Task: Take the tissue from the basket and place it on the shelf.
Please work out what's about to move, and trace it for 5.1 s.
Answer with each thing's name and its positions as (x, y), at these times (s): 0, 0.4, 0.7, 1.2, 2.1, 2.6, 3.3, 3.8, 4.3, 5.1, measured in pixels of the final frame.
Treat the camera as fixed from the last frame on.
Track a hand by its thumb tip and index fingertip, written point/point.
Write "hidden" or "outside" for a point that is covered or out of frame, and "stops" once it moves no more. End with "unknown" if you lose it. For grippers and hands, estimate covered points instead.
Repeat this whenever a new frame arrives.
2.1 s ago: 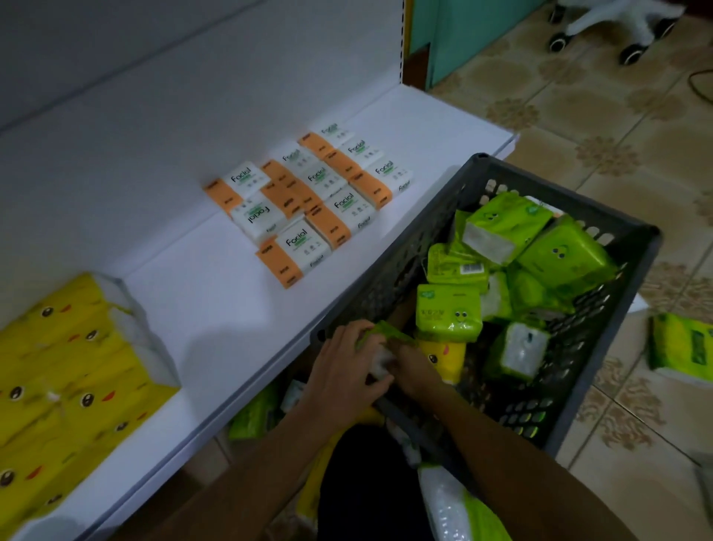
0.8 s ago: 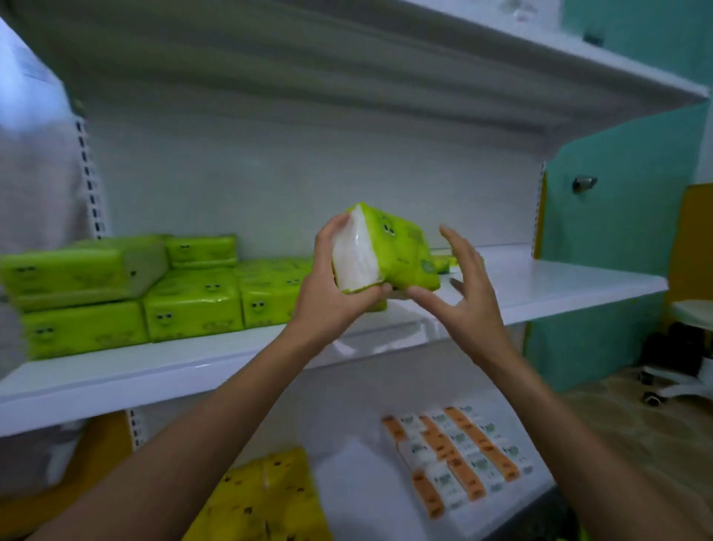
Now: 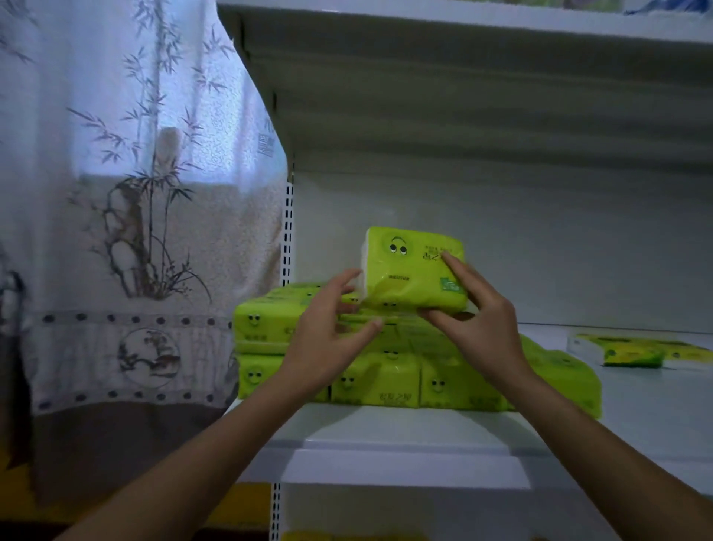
green smiley tissue pack: (413, 270) (382, 303) (373, 312) (368, 313) hidden hidden hidden hidden hidden hidden
green smiley tissue pack: outside outside outside outside outside outside outside outside outside (442, 320)
left hand: (385, 320)/(366, 267) (371, 396)/(377, 365) (363, 403)/(364, 376) (358, 412)/(366, 378) outside outside outside outside outside (412, 336)/(408, 313)
right hand: (419, 312)/(443, 249) (388, 323)/(404, 279) (377, 320)/(404, 291) (376, 324)/(402, 304) outside outside outside outside outside (454, 356)/(470, 310)

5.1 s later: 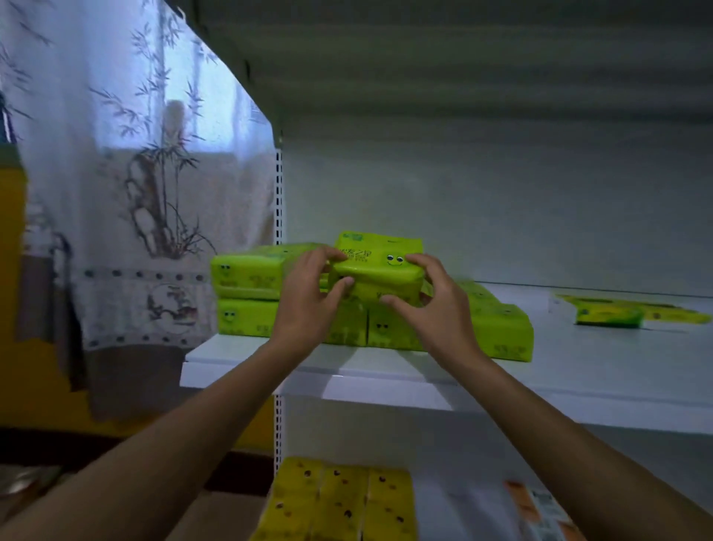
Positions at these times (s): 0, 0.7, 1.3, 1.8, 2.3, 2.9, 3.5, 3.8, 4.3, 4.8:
green smiley tissue pack: (379, 265) (325, 271) (330, 277) stops
green smiley tissue pack: outside outside outside outside outside outside outside outside outside (589, 310)
left hand: (347, 277)/(343, 258) (294, 324)/(293, 306) (313, 342)/(314, 310) (626, 531)/(625, 482) outside outside outside outside outside (584, 366)/(573, 332)
right hand: (380, 294)/(401, 256) (330, 281)/(350, 254) (388, 286)/(401, 251) outside outside outside outside outside outside (592, 333)/(610, 287)

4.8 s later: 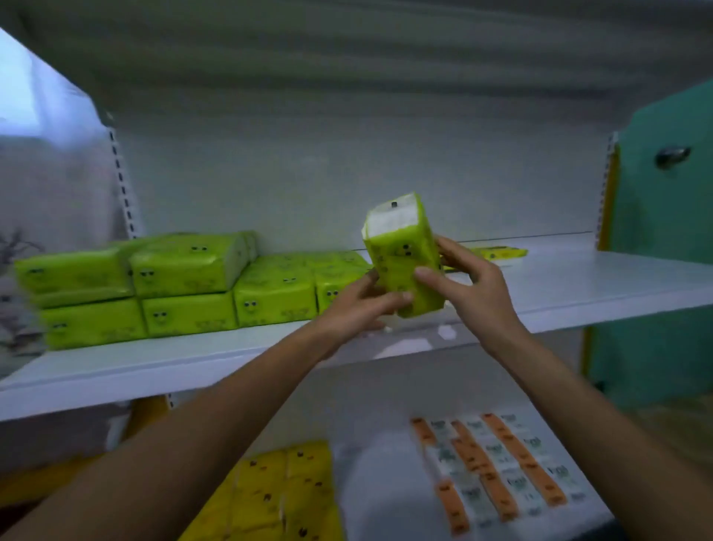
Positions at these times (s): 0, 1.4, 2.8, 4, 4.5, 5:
green smiley tissue pack: (403, 254) (277, 237) hidden hidden hidden hidden
left hand: (412, 304)/(405, 278) (219, 244)/(215, 220) outside outside outside outside
right hand: (411, 274)/(424, 234) (289, 244)/(299, 218) outside outside outside outside

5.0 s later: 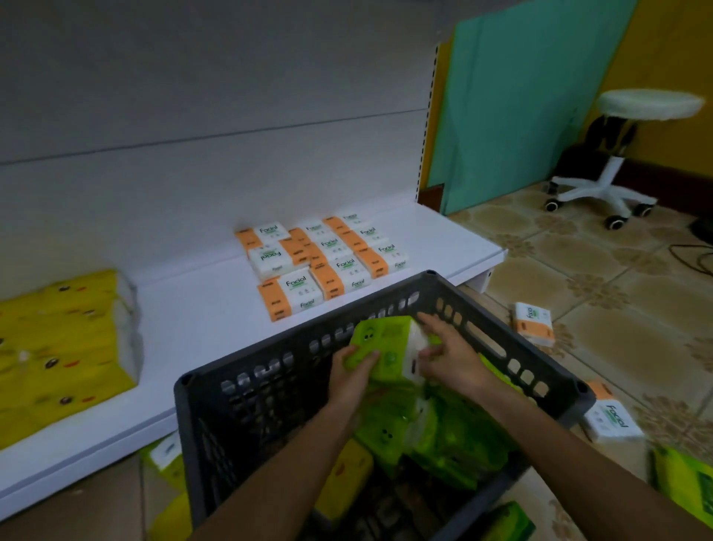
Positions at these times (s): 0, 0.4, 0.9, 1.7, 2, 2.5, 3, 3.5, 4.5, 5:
green smiley tissue pack: (387, 349) (357, 373) (345, 362) outside hidden outside outside outside stops
green smiley tissue pack: (483, 387) (483, 387) (483, 387) (483, 387) (483, 387) (483, 387) (483, 387) (483, 387) (483, 387) (468, 376)
left hand: (379, 350)/(364, 344) (354, 356)/(376, 311) (351, 340)/(358, 307) unknown
right hand: (417, 366)/(412, 312) (404, 376)/(379, 293) (375, 398)/(356, 329) outside unknown

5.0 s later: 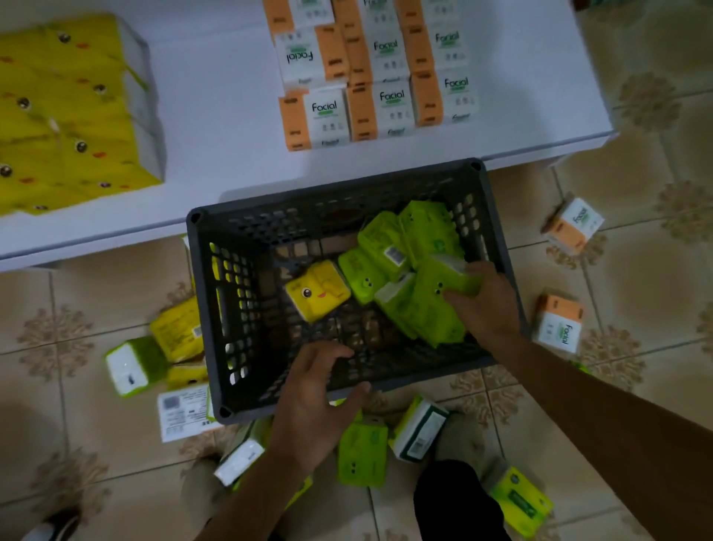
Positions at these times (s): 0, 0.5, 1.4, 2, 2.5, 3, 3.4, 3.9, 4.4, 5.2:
green smiley tissue pack: (442, 296) (270, 200) hidden hidden hidden hidden hidden hidden hidden hidden
green smiley tissue pack: (430, 232) (430, 232) (430, 232) (430, 232) (430, 232) (430, 232) (430, 232) (436, 245) (368, 242) hidden
left hand: (370, 380)/(358, 353) (262, 300)/(181, 166) unknown
right hand: (444, 291)/(463, 269) (290, 246)/(342, 133) unknown

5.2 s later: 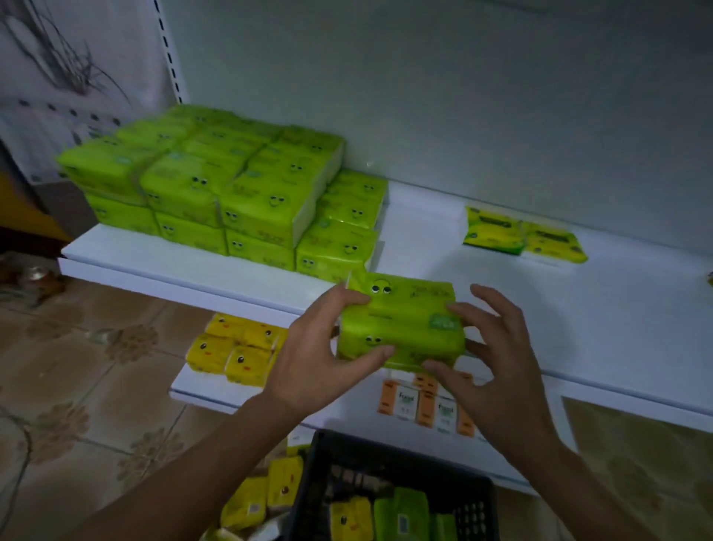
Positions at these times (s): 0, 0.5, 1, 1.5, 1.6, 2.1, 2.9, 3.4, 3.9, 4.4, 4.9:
green smiley tissue pack: (401, 321) (339, 274) (361, 228) (370, 176) (373, 178) (364, 166) stops
green smiley tissue pack: outside outside outside outside outside outside outside outside outside outside (404, 500)
left hand: (393, 347)/(374, 299) (326, 283)/(311, 247) (317, 241)/(306, 195) (295, 271)/(306, 250) (295, 273)/(303, 250) (297, 285)/(303, 253) (324, 363)/(341, 345) outside outside outside outside/(376, 464)
right hand: (420, 362)/(438, 310) (396, 239)/(395, 221) (364, 253)/(380, 217) (369, 186)/(386, 162) (371, 189)/(391, 166) (367, 186)/(384, 170) (393, 232)/(392, 222) outside outside outside (428, 514)/(441, 474)

